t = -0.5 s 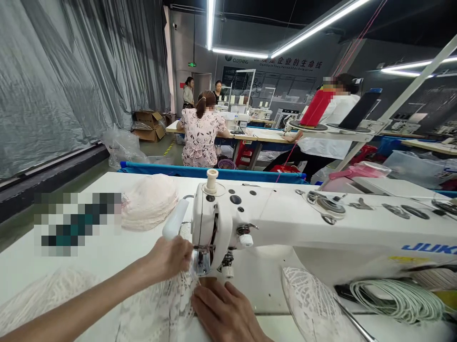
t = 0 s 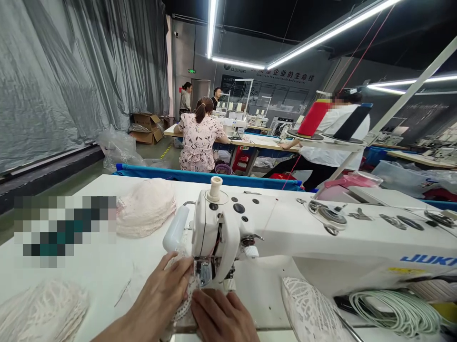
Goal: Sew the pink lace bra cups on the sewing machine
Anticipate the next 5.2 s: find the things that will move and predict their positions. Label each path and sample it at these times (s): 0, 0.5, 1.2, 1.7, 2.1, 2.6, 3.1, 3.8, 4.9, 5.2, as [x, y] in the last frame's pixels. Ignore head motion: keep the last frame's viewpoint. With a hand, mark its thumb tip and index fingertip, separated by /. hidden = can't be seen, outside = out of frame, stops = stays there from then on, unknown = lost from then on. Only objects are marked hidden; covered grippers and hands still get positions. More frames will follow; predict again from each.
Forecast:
single lace bra cup piece: [179, 294] [182, 261] [182, 266] [176, 261] [170, 264] stops
thick stack of pink lace cups: [146, 207] [146, 207] [146, 207] [146, 207] [146, 207] [149, 214] [99, 227] outside outside outside
right hand: [201, 309]/[194, 302] [196, 319]/[196, 296] [195, 324]/[193, 297] unknown

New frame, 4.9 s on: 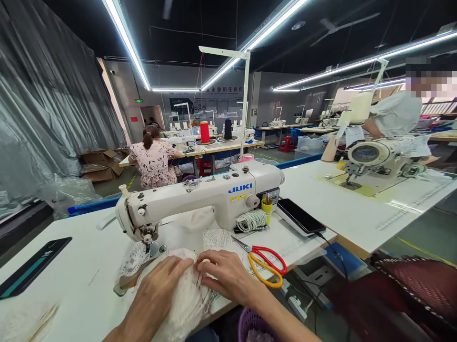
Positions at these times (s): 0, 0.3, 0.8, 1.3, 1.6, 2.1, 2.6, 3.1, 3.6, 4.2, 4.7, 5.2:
left hand: [172, 273]/[192, 263] [191, 287]/[196, 277] [184, 271]/[184, 283] [192, 289]/[189, 266] [187, 286]/[185, 266] [181, 285]/[189, 268] [180, 289]/[194, 277] [180, 281]/[187, 271] [192, 298]/[188, 280] [179, 298]/[196, 287] [189, 288]/[193, 290] [188, 290]/[191, 291]
right hand: [201, 280]/[197, 274] [199, 267]/[196, 271] [202, 276]/[199, 272] [200, 264]/[194, 269] [201, 262]/[197, 267] [206, 280]/[204, 269] [203, 265]/[199, 270] [202, 287]/[201, 277] [195, 271]/[192, 276] [207, 281]/[201, 284] [209, 272]/[203, 271] [210, 282]/[206, 278]

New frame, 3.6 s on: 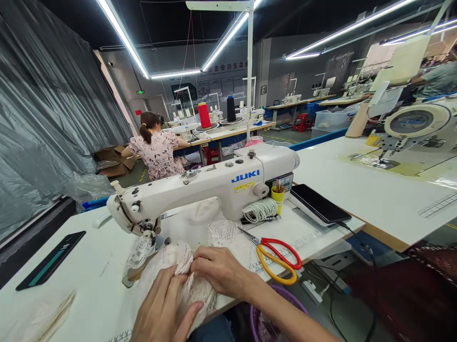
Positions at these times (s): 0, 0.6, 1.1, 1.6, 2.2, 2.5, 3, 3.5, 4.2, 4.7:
left hand: [192, 297]/[188, 278] [178, 297]/[197, 285] [190, 286]/[194, 288] [188, 288]/[193, 288] [192, 284]/[190, 280] [177, 290]/[197, 283] [179, 291]/[196, 281] [183, 278]/[185, 284] [175, 285]/[188, 290] [186, 292]/[191, 292]
right hand: [195, 269]/[192, 273] [209, 279]/[203, 282] [210, 269]/[204, 268] [213, 278]/[209, 275] [200, 265]/[199, 269] [207, 293]/[208, 283] [207, 276]/[202, 282] [205, 266]/[199, 266] [201, 281]/[197, 290] [200, 282]/[199, 286]

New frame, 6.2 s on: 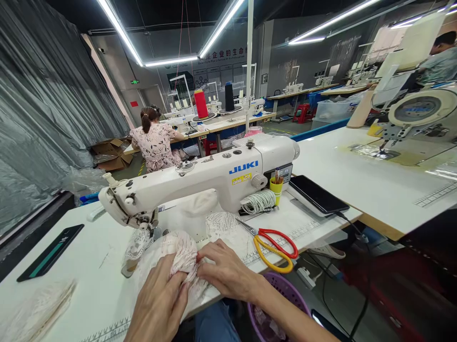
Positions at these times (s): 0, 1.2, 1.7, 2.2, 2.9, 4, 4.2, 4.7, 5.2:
thick stack of pink lace cups: [174, 274] hidden hidden [176, 272] [157, 280] [163, 278] [163, 277] [160, 276] [161, 274]
thinner stack of pink lace cups: hidden [299, 186] [308, 183] [316, 180] stops
right hand: [200, 272]/[199, 276] [293, 182]/[280, 177] unknown

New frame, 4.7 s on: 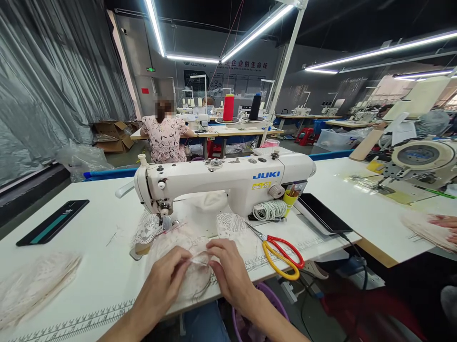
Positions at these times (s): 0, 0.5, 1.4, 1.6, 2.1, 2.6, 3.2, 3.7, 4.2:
left hand: [189, 261]/[193, 264] [181, 272]/[199, 279] [183, 266]/[192, 281] [183, 272]/[196, 280] [181, 257]/[182, 265] [184, 277]/[193, 279] [185, 267]/[184, 282] [183, 264]/[184, 267] [173, 265]/[190, 276]
right hand: [212, 265]/[205, 264] [204, 278]/[196, 278] [203, 278]/[196, 279] [203, 273]/[199, 279] [199, 284]/[197, 280] [199, 270]/[194, 274] [200, 277]/[198, 279] [200, 259]/[195, 262] [195, 277]/[192, 282]

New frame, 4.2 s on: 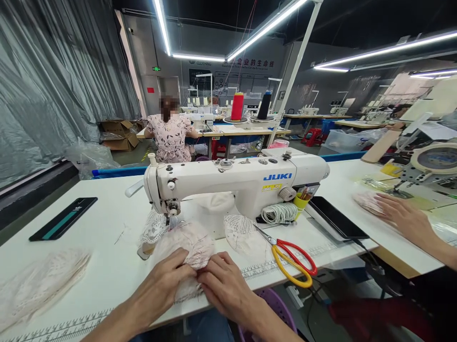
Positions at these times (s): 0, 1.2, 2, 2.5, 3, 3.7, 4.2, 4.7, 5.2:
left hand: [181, 268]/[198, 279] [188, 273]/[191, 276] [189, 279]/[194, 277] [188, 261]/[186, 268] [183, 251]/[188, 253] [175, 260]/[186, 273] [182, 259]/[182, 268] stops
right hand: [204, 280]/[200, 285] [202, 266]/[200, 273] [207, 268]/[201, 274] [205, 275]/[201, 276] [198, 271]/[196, 277] [192, 269]/[191, 272] [192, 278]/[191, 275] [192, 272]/[193, 277] [195, 271]/[193, 278]

